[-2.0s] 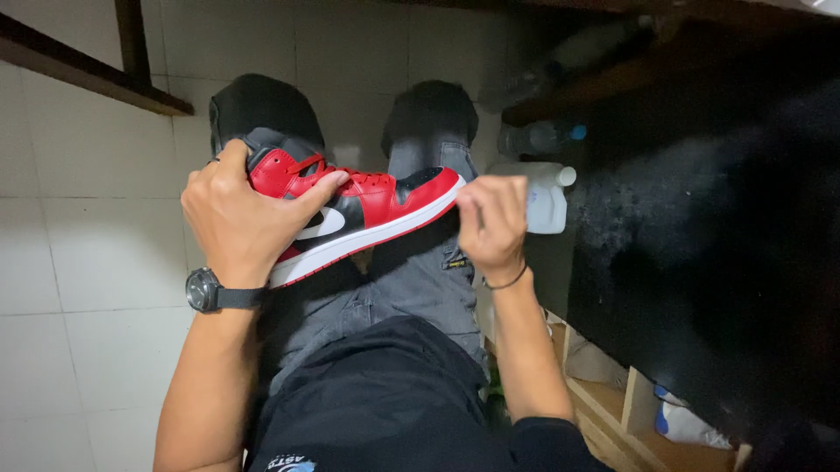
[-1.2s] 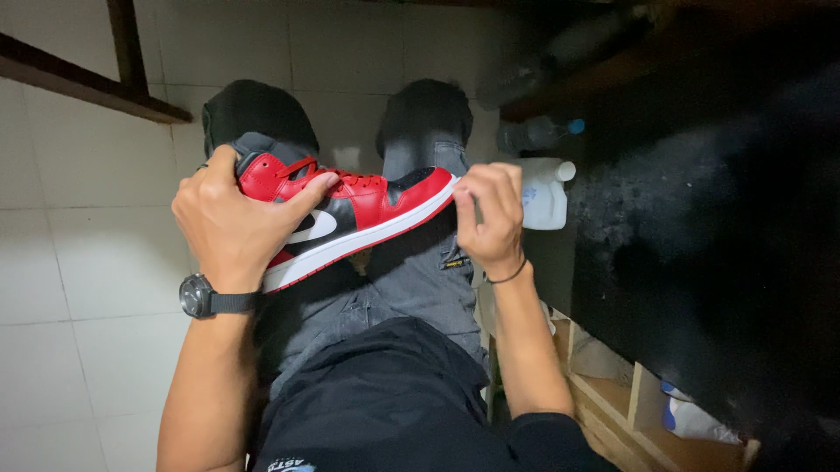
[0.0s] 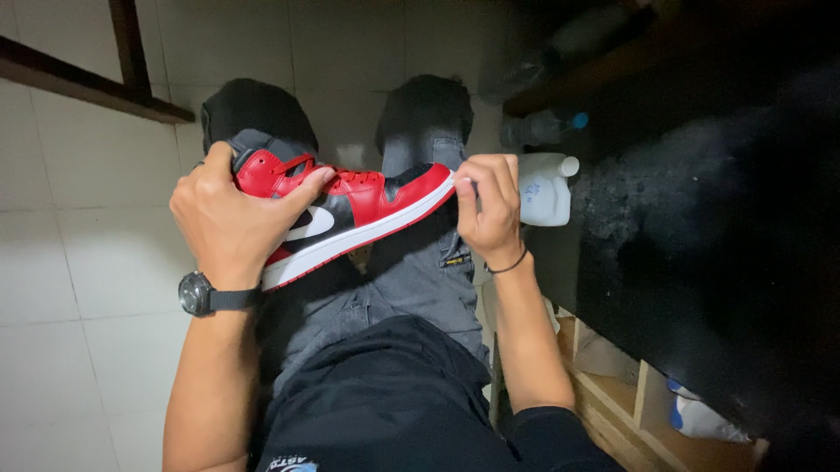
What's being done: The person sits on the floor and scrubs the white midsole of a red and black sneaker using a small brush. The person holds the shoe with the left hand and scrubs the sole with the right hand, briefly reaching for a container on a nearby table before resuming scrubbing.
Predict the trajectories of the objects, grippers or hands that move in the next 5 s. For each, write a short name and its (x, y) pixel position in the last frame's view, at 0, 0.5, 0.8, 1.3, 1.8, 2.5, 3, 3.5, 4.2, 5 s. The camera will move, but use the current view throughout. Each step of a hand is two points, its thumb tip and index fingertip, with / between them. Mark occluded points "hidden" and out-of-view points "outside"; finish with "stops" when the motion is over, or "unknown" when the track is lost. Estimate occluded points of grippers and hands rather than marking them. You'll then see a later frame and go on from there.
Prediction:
small white scrubbing brush: (455, 176) (450, 180) (449, 183) (458, 174) (458, 171) (457, 177) (419, 211) (409, 213) (377, 227) (388, 223)
right hand: (463, 181)/(457, 177) (456, 184)/(452, 181) (456, 185)/(451, 182) (468, 175)/(460, 175) (467, 174)/(460, 174) (465, 185)/(460, 182) (428, 210)/(423, 215) (419, 213)/(414, 219) (383, 228)/(383, 226) (395, 224)/(396, 228)

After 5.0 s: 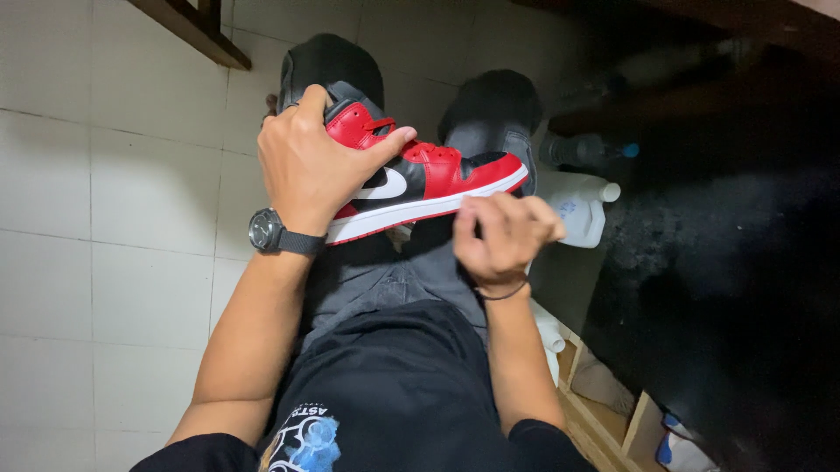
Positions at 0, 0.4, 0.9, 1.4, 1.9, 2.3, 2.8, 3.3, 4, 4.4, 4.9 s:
red, black and white sneaker: (408, 178) (407, 178) (410, 178) (408, 178) (409, 179) (410, 179) (408, 180) (408, 178) (400, 173) (386, 167) (378, 163)
small white scrubbing brush: (463, 201) (446, 203) (465, 201) (484, 198) (502, 195) (476, 206) (529, 172) (464, 207) (415, 206) (479, 169) (400, 190)
left hand: (409, 131)/(324, 133) (409, 129)/(328, 131) (411, 132)/(326, 135) (407, 131)/(324, 136) (405, 131)/(320, 139) (405, 131)/(320, 139) (405, 132)/(317, 139) (403, 129)/(320, 136) (399, 126)/(312, 146) (371, 124)/(290, 134) (358, 125)/(299, 148)
right hand: (471, 203)/(469, 207) (451, 203)/(450, 210) (418, 223)/(419, 222) (496, 206)/(485, 206) (523, 195)/(506, 199) (485, 212)/(481, 204) (536, 179)/(535, 174) (478, 209)/(471, 205) (419, 214)/(418, 210) (493, 173)/(490, 166) (403, 207)/(399, 196)

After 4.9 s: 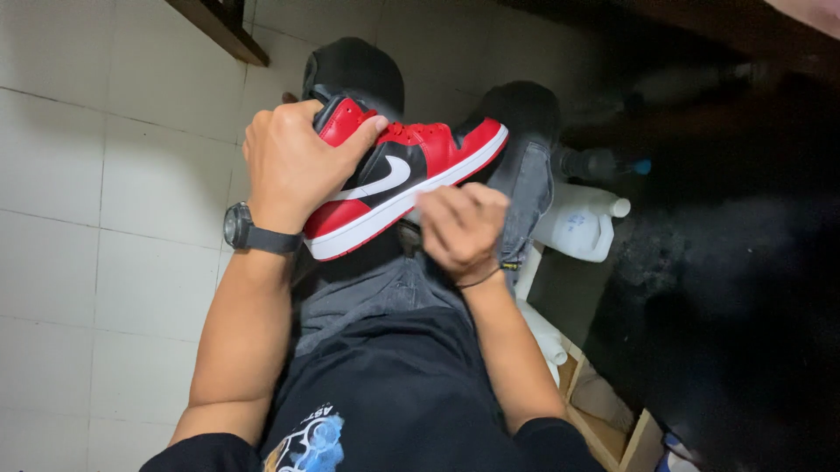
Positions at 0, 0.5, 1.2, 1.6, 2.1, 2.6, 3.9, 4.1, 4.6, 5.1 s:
small white scrubbing brush: (420, 194) (456, 171) (413, 194) (426, 185) (388, 209) (407, 200) (484, 159) (427, 190) (444, 177) (371, 228)
left hand: (383, 128)/(323, 147) (387, 118)/(347, 132) (394, 116)/(344, 139) (392, 112)/(336, 148) stops
right hand: (422, 211)/(419, 200) (454, 178)/(455, 178) (415, 199)/(415, 198) (433, 185)/(431, 189) (393, 212)/(391, 212) (411, 201)/(411, 208) (487, 162)/(485, 164) (431, 195)/(430, 191) (452, 176)/(449, 180) (374, 226)/(376, 230)

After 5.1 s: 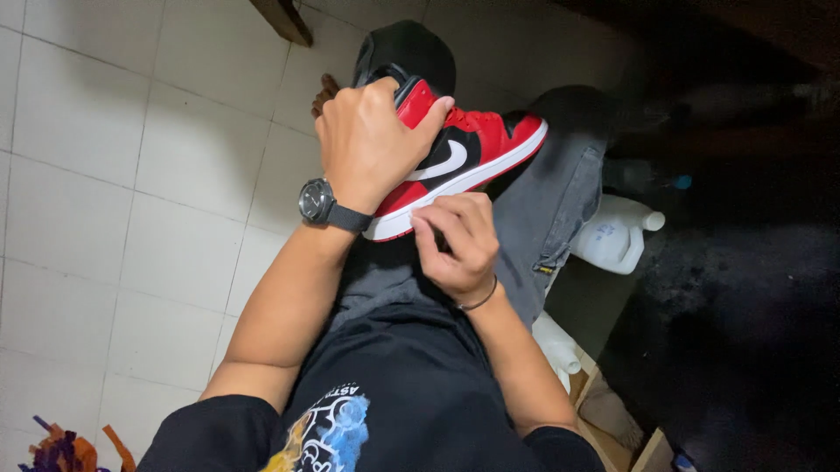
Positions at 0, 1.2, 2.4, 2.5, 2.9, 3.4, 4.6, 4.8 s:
red, black and white sneaker: (453, 149) (451, 150) (450, 150) (453, 149) (450, 151) (443, 167) (466, 180) (467, 178)
small white scrubbing brush: (413, 214) (457, 192) (407, 227) (399, 228) (425, 216) (482, 181) (497, 225) (492, 231)
left hand: (444, 100)/(386, 130) (440, 98)/(383, 128) (440, 96)/(382, 126) (438, 96)/(385, 127) (435, 99)/(383, 119) (393, 162)/(411, 161) (479, 270)/(493, 186) (483, 281)/(488, 187)
right hand: (418, 213)/(418, 217) (462, 192)/(461, 198) (412, 226)/(411, 228) (403, 231)/(408, 229) (428, 216)/(430, 221) (482, 183)/(481, 187) (498, 224)/(495, 231) (492, 229)/(490, 234)

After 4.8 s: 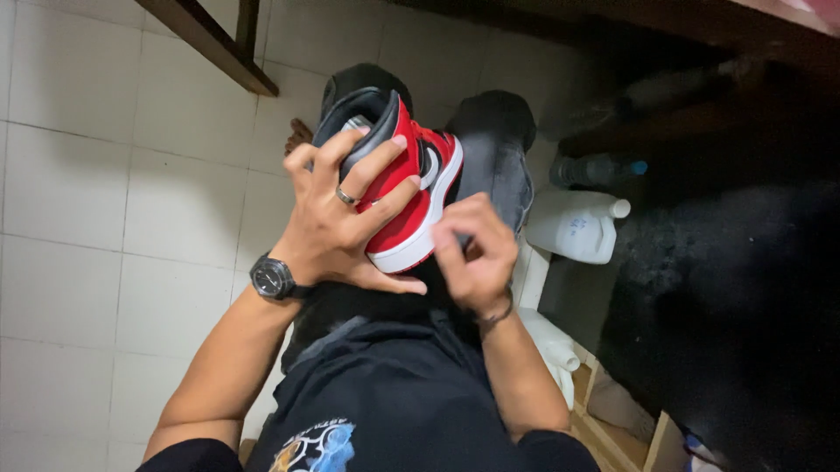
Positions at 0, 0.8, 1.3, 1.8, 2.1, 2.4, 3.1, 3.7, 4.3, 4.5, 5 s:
red, black and white sneaker: (400, 181) (409, 174) (413, 172) (416, 170) (417, 168) (418, 167) (435, 156) (436, 157) (436, 152) (434, 154) (439, 148)
small white scrubbing brush: (434, 227) (459, 209) (448, 235) (464, 217) (465, 219) (445, 242) (491, 209) (495, 195) (467, 230) (465, 235) (507, 192)
left hand: (434, 274)/(418, 186) (453, 259)/(448, 170) (458, 257)/(451, 170) (462, 253)/(455, 168) (464, 250)/(456, 166) (470, 246)/(459, 163) (488, 240)/(475, 157) (485, 240)/(473, 162) (486, 235)/(475, 160) (488, 232)/(478, 157) (495, 246)/(477, 153)
right hand: (433, 225)/(434, 230) (461, 209)/(461, 216) (451, 235)/(448, 236) (465, 218)/(460, 224) (462, 227)/(459, 229) (445, 246)/(447, 247) (495, 215)/(492, 212) (506, 196)/(496, 197) (479, 224)/(477, 226) (466, 234)/(465, 238) (513, 195)/(510, 203)

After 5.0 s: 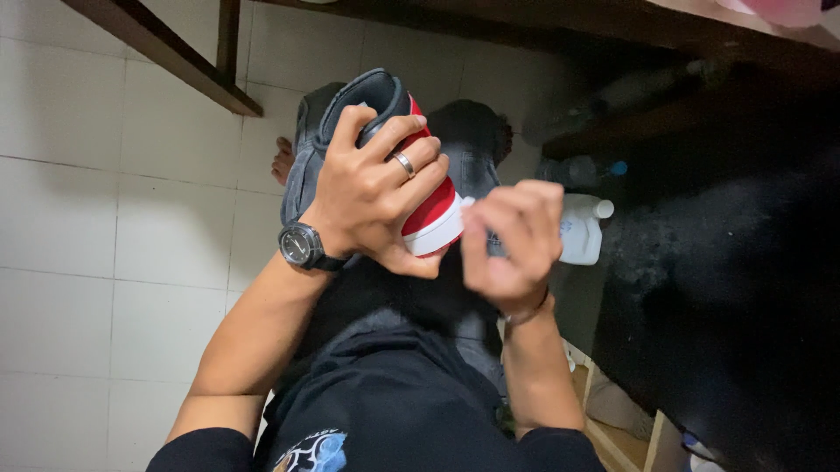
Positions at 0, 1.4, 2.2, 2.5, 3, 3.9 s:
red, black and white sneaker: (398, 164) (394, 165) (388, 177) (389, 177) (447, 180) (447, 164)
small white scrubbing brush: (467, 203) (456, 207) (428, 191) (434, 236) (507, 210) (491, 207)
left hand: (458, 256)/(436, 167) (434, 240)/(430, 159) (413, 276)/(404, 179) (433, 267)/(421, 180) (512, 226)/(490, 162) (492, 238)/(477, 144)
right hand: (473, 206)/(471, 213) (466, 215)/(464, 210) (436, 188)/(430, 192) (436, 240)/(435, 238) (520, 210)/(512, 212) (499, 204)/(497, 209)

